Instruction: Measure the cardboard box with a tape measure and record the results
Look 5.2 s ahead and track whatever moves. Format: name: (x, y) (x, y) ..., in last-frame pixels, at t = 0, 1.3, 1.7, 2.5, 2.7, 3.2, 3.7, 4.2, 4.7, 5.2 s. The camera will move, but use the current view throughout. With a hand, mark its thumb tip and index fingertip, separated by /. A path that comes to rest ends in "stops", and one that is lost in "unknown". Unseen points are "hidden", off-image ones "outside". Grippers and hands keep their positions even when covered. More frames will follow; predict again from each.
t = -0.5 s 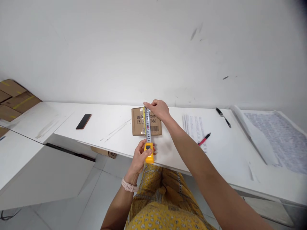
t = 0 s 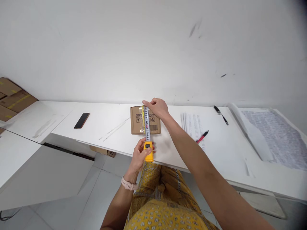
yellow tape measure: (149, 151) (174, 178) (180, 143) (170, 123) stops
red pen: (202, 137) (202, 137) (202, 137) (241, 90) (228, 103) (223, 102) (220, 103) (218, 104) stops
left hand: (152, 148)/(150, 139) (179, 188)/(173, 154) (184, 149)/(185, 125) (212, 114)/(213, 106) (213, 113)/(210, 109) (204, 121)/(201, 113) stops
right hand: (143, 102)/(151, 108) (189, 157)/(181, 166) (217, 136)/(216, 143) (230, 91)/(229, 93) (216, 97)/(213, 102) (208, 101)/(209, 107) (208, 105)/(212, 108) (206, 106)/(210, 109) stops

